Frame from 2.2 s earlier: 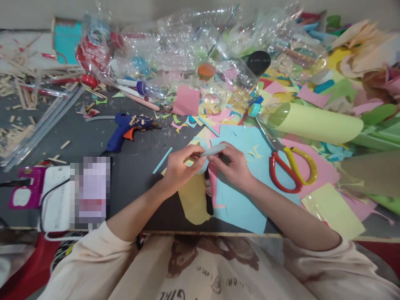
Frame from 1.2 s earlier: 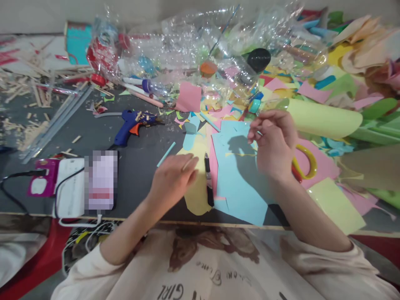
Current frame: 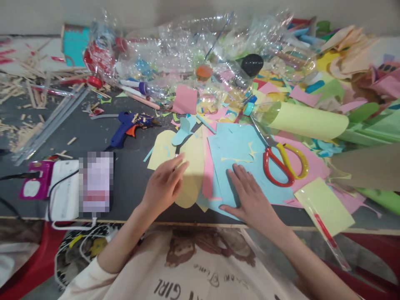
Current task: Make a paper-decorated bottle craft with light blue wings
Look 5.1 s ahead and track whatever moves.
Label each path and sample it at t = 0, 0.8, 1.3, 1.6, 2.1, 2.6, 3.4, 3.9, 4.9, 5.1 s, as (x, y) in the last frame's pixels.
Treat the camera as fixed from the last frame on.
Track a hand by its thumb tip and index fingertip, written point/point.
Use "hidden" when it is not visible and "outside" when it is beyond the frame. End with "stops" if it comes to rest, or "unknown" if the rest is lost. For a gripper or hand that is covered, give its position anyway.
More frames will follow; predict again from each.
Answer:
black pen: (177, 152) (171, 162) stops
large light blue paper sheet: (241, 160) (243, 163) (231, 177) (216, 173) (214, 181) (217, 183) (219, 183) (219, 186) (215, 185) (214, 184)
left hand: (179, 177)/(192, 167) (225, 196)/(225, 169) (214, 183)/(217, 164) (183, 183)/(187, 163) (182, 189)/(186, 174) (206, 193)/(212, 175) (205, 184)/(208, 165) (214, 183)/(216, 158) (209, 179)/(209, 157) (210, 179)/(208, 157)
right hand: (220, 202)/(229, 169) (225, 194)/(226, 170) (215, 160)/(207, 147) (234, 149)/(230, 134) (228, 158)/(225, 143) (223, 159)/(219, 144) (235, 152)/(216, 145) (233, 158)/(215, 153) (219, 173)/(214, 153) (219, 172)/(215, 151)

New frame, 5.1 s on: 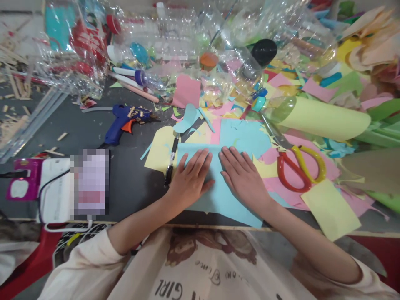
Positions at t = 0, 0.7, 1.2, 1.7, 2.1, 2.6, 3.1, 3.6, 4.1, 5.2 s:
large light blue paper sheet: (217, 185) (219, 184) (219, 185) (221, 183) (219, 190) stops
right hand: (222, 171)/(220, 150) (222, 171)/(220, 149) (222, 170)/(216, 151) (230, 168)/(226, 161) (213, 177)/(210, 151) (214, 176)/(210, 156) (215, 176)/(210, 158) (215, 176)/(210, 158) (214, 176)/(211, 159) (215, 175)/(212, 161)

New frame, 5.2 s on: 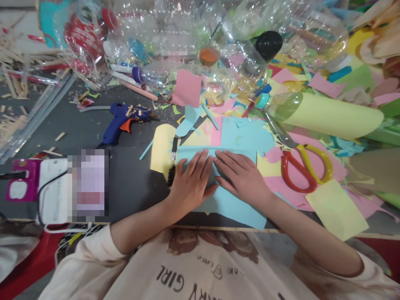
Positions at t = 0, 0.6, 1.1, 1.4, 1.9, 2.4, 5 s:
large light blue paper sheet: (221, 192) (221, 192) (221, 185) (219, 185) (221, 185) (221, 186) (220, 76)
left hand: (216, 181)/(211, 158) (215, 180)/(211, 157) (209, 179)/(208, 155) (199, 178)/(200, 157) (199, 178)/(200, 157) (204, 164)/(202, 143) (191, 136)/(191, 139)
right hand: (216, 175)/(213, 161) (219, 166)/(210, 160) (244, 166)/(233, 159) (242, 166)/(237, 156) (245, 163)/(242, 153) (242, 159)/(241, 162) unknown

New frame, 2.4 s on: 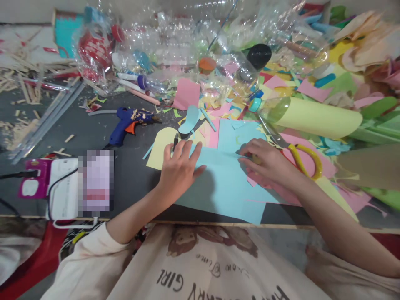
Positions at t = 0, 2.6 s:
large light blue paper sheet: (219, 183) (216, 83)
left hand: (203, 163)/(201, 144) (191, 137)/(191, 140)

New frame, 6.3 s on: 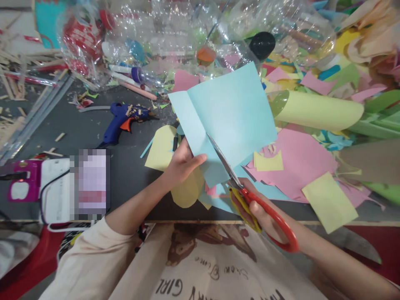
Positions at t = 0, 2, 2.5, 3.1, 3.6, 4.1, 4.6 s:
large light blue paper sheet: (226, 118) (226, 138) (227, 143) (226, 144) (225, 140) (231, 148) (232, 145)
red and yellow scissors: hidden (239, 196) (237, 194) (235, 191) (232, 191) (230, 186) (229, 185)
left hand: (210, 153)/(206, 135) (192, 138)/(196, 134) (203, 148)/(200, 141) (203, 148)/(201, 137) (194, 138)/(188, 128) (199, 145)/(195, 133) (200, 145)/(192, 131)

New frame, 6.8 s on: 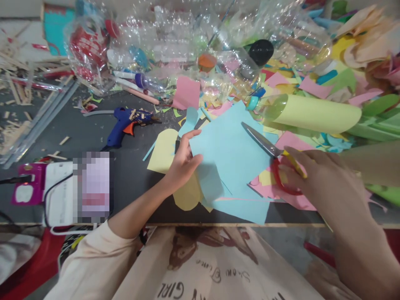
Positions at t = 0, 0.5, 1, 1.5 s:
wide light blue paper strip: (206, 171) (208, 168) (230, 136) (235, 133)
left hand: (209, 153)/(201, 133) (205, 150)/(193, 126) (202, 147)/(190, 126) (195, 140)/(195, 130)

